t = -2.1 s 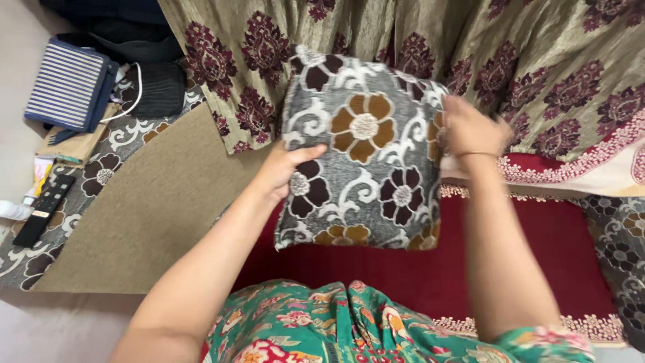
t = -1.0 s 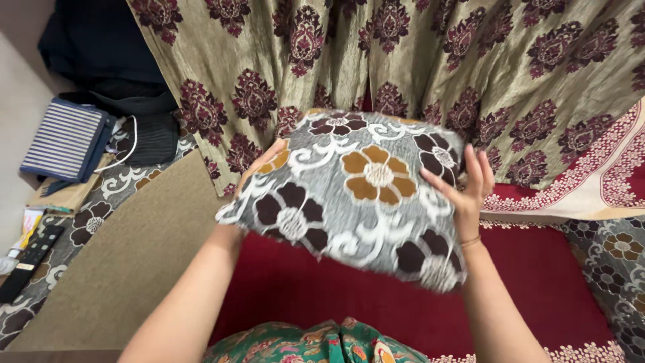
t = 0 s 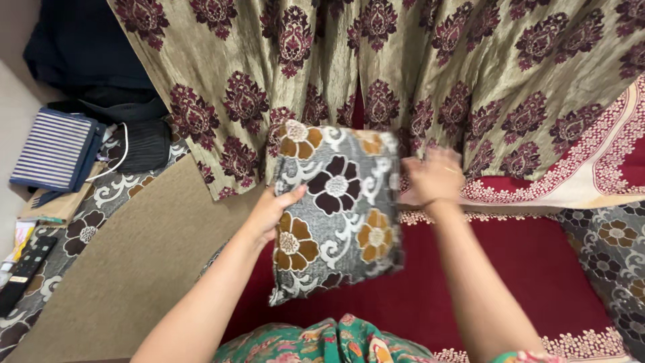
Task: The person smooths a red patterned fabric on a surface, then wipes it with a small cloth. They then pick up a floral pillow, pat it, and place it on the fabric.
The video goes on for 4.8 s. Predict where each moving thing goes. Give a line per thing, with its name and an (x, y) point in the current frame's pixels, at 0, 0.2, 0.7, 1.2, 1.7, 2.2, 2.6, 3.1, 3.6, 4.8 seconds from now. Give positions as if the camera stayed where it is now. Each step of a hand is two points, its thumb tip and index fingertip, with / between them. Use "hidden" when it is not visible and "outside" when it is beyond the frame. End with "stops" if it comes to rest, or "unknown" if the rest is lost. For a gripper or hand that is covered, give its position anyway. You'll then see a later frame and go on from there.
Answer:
grey floral pillow: (336, 210) (330, 207) (344, 180) (358, 177) (349, 191) (350, 190) (342, 182) (349, 189) (337, 190) (345, 201)
left hand: (303, 192)/(306, 183) (302, 194)/(305, 186) (288, 166)/(300, 165) (241, 135)/(185, 113) (313, 113)/(273, 69) (341, 176)/(318, 120) (365, 197)/(340, 186) (301, 155)/(263, 127) (311, 175)/(316, 167) (282, 167)/(303, 172)
right hand: (397, 162)/(420, 138) (409, 148)/(437, 117) (415, 177)/(418, 167) (430, 188)/(429, 170) (402, 191)/(399, 173) (405, 187)/(389, 182) (400, 185)/(382, 190) (382, 203)/(388, 189) (323, 217)/(334, 177) (396, 183)/(422, 153)

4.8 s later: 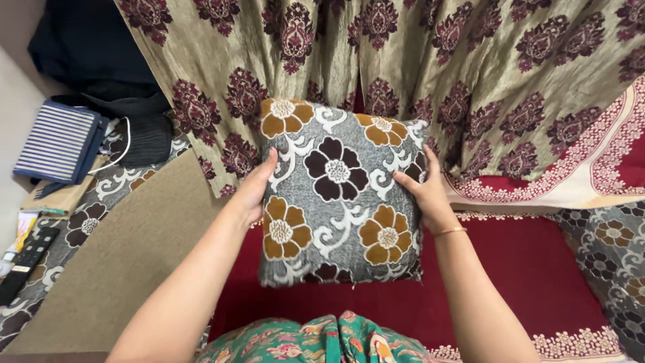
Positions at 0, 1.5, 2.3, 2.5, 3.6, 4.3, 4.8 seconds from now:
grey floral pillow: (343, 194) (337, 171) (335, 183) (349, 185) (373, 184) (337, 190) (347, 192)
left hand: (281, 159)/(302, 165) (292, 158)/(302, 153) (287, 173)/(295, 163) (284, 163)/(295, 158) (234, 155)/(265, 166) (280, 176)/(281, 168) (302, 181)/(296, 159)
right hand: (393, 176)/(419, 147) (325, 256)/(336, 225) (427, 166)/(435, 160) (428, 184)/(421, 179) (424, 189)/(424, 178) (417, 176)/(406, 169) (421, 175)/(413, 159)

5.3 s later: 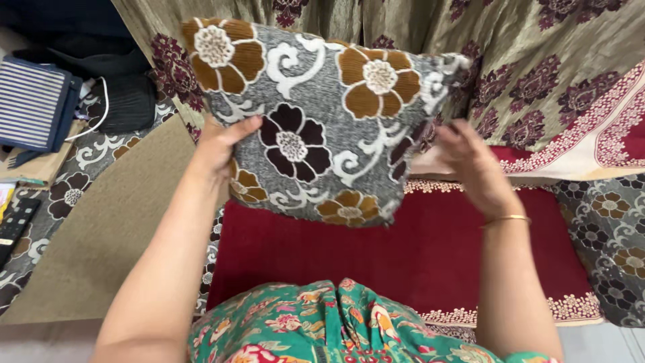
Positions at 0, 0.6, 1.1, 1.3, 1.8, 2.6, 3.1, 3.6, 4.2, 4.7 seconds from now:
grey floral pillow: (317, 123) (384, 115) (303, 143) (316, 159) (320, 142) (351, 157) (382, 148) (391, 144) (361, 162) (356, 144)
left hand: (263, 123)/(260, 96) (276, 118)/(239, 108) (258, 149)/(265, 148) (264, 157)/(273, 152) (265, 150)/(270, 136) (230, 133)/(263, 133) (224, 108)/(278, 115) (199, 111)/(252, 116) (285, 139)/(297, 140) (317, 134)/(301, 118)
right hand: (456, 139)/(446, 123) (443, 141)/(432, 132) (454, 176)/(436, 176) (469, 141)/(452, 146) (428, 124)/(424, 125) (403, 169)/(400, 152) (430, 166)/(425, 151) (439, 159)/(437, 146) (406, 172)/(403, 158) (359, 154)/(385, 105)

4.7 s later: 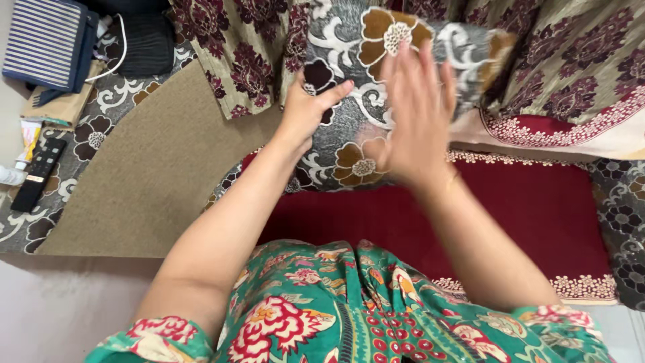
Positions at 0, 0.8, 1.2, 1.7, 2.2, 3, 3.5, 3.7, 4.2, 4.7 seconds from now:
grey floral pillow: (388, 99) (338, 107) (309, 152) (322, 172) (309, 189) (309, 189) (309, 189) (309, 189) (309, 189) (311, 195)
left hand: (347, 84)/(330, 67) (296, 98)/(286, 85) (258, 132)/(265, 133) (273, 157)/(284, 166) (317, 204)/(304, 190) (317, 200)/(310, 185) (315, 188)/(307, 174) (314, 188)/(306, 174) (320, 208)/(313, 190) (278, 193)/(272, 198)
right hand: (393, 108)/(430, 51) (435, 112)/(442, 103) (364, 147)/(364, 144) (368, 172)/(369, 181) (321, 202)/(329, 185) (314, 188)/(321, 171) (316, 181)/(326, 165) (316, 178)/(326, 162) (324, 208)/(337, 191) (346, 188)/(351, 191)

